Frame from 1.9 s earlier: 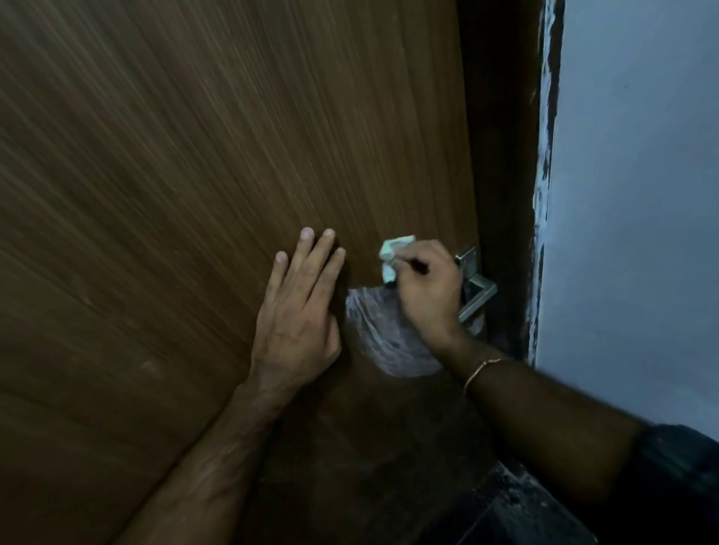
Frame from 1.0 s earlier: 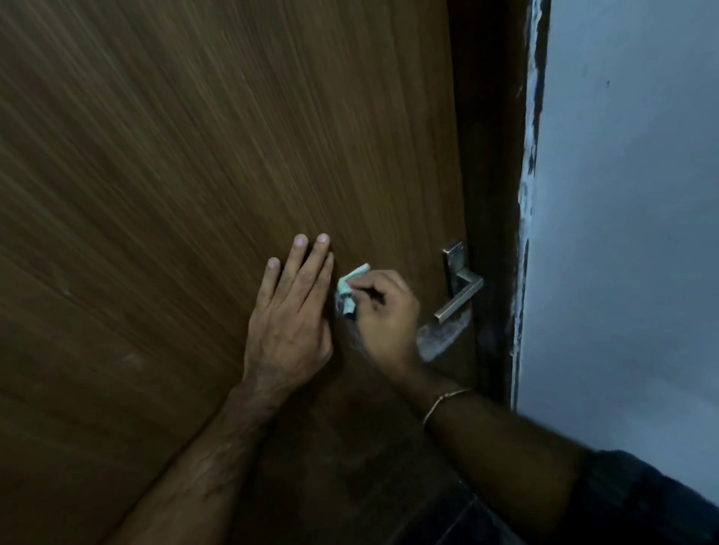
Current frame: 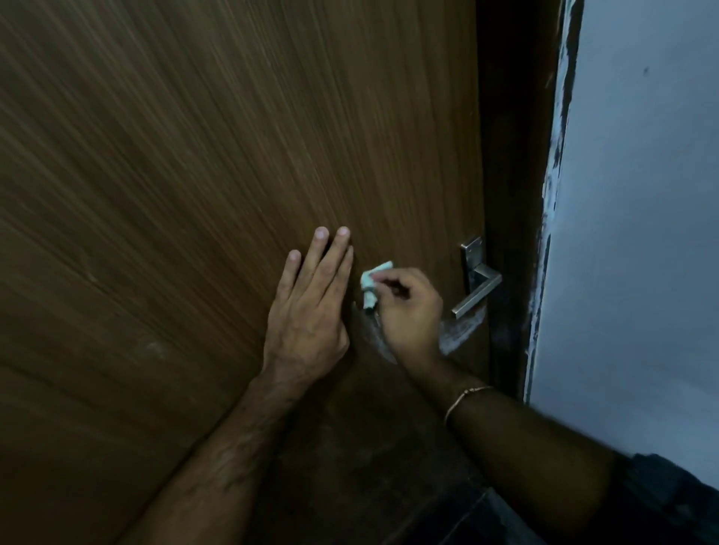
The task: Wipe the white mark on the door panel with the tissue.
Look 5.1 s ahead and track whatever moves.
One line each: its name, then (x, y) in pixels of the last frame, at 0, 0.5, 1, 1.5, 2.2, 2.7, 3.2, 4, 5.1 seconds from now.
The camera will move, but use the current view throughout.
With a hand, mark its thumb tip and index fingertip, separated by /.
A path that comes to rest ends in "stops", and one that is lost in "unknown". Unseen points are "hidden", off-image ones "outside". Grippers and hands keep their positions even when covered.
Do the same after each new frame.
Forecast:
pale green tissue: (371, 282) (359, 313) (422, 286) (400, 307) (364, 345) (377, 336) (396, 321) (402, 361) (422, 296)
left hand: (336, 300)/(344, 243) (335, 307)/(342, 247) (335, 316)/(346, 252) (335, 324)/(351, 259) (337, 330)/(349, 261) (336, 327)/(351, 262) stops
right hand: (378, 284)/(373, 274) (363, 316)/(356, 308) (418, 300)/(417, 287) (404, 311)/(401, 298) (371, 342)/(365, 333) (384, 332)/(381, 322) (402, 328)/(405, 315) (409, 359)/(411, 351) (399, 310)/(418, 286)

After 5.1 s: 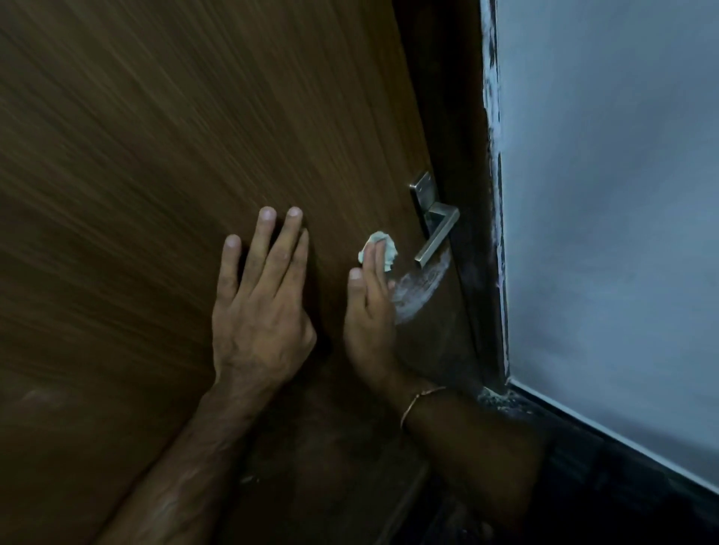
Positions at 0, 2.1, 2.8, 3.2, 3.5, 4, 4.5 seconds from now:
pale green tissue: (379, 251) (413, 319) (398, 291) (394, 287) (404, 286) (434, 280) (446, 271)
left hand: (293, 305)/(292, 230) (316, 306)/(315, 236) stops
right hand: (356, 271)/(372, 241) (416, 301)/(410, 318) (398, 291)/(399, 283) (398, 288)/(399, 280) (408, 284)/(409, 279) (433, 284)/(425, 284) (443, 273)/(440, 270)

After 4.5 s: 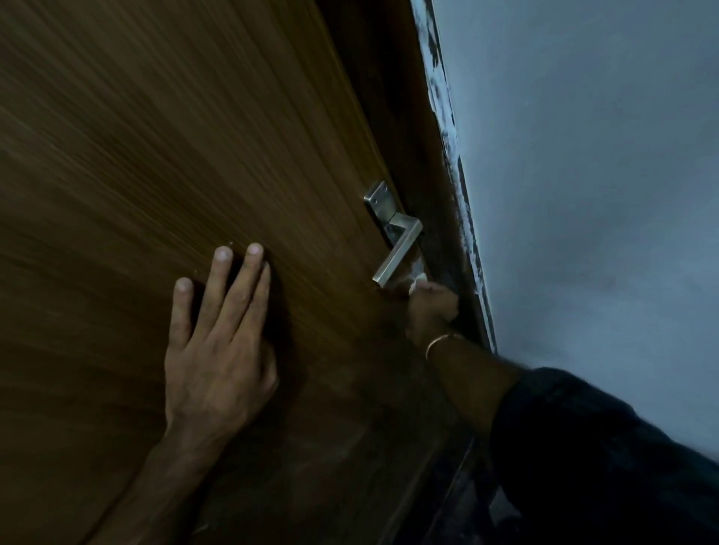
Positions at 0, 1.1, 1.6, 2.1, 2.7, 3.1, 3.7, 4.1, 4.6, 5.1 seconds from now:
pale green tissue: (418, 282) (418, 253) (418, 215) (411, 206) (357, 110) (396, 180) (418, 214) (440, 298) (408, 234) (338, 97)
left hand: (258, 345)/(258, 266) (261, 349)/(258, 271) (266, 346)/(258, 271) (267, 336)/(257, 267) (267, 337)/(255, 266) (266, 341)/(255, 266) (281, 333)/(261, 261) (290, 317)/(260, 255) (288, 336)/(268, 261) (293, 342)/(266, 264)
right hand: (414, 285)/(412, 281) (417, 257)/(417, 252) (425, 222)/(421, 219) (424, 207)/(427, 190) (392, 146)/(384, 135) (437, 224)/(432, 202) (447, 265)/(417, 238) (469, 320)/(459, 307) (447, 248)/(452, 248) (367, 116)/(347, 103)

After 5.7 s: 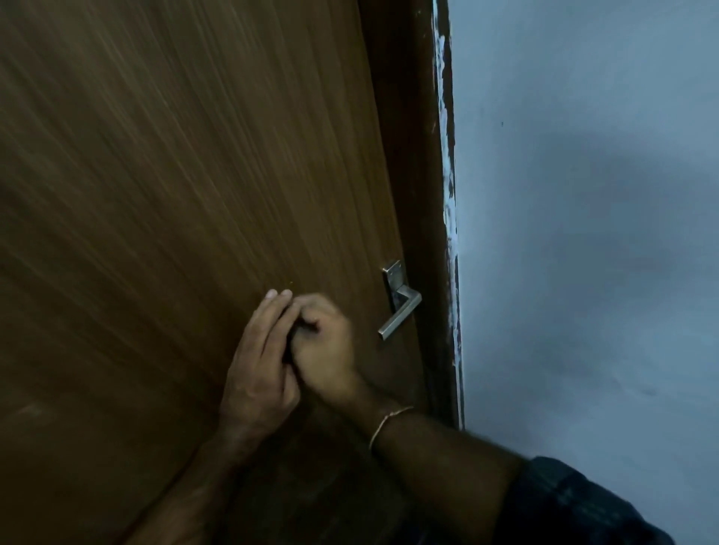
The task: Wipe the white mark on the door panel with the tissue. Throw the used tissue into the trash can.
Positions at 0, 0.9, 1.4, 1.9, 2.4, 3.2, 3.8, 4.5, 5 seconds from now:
pale green tissue: (365, 242) (335, 302) (348, 273) (434, 271) (511, 346) outside outside outside outside
left hand: (286, 354)/(292, 300) (291, 352)/(292, 286) (342, 273)/(321, 257) (426, 265)/(414, 225) (504, 344)/(515, 328) outside outside outside outside
right hand: (295, 324)/(279, 316) (335, 294)/(336, 283) (364, 265)/(364, 242) (448, 242)/(450, 244) (530, 348)/(525, 338) outside outside outside outside

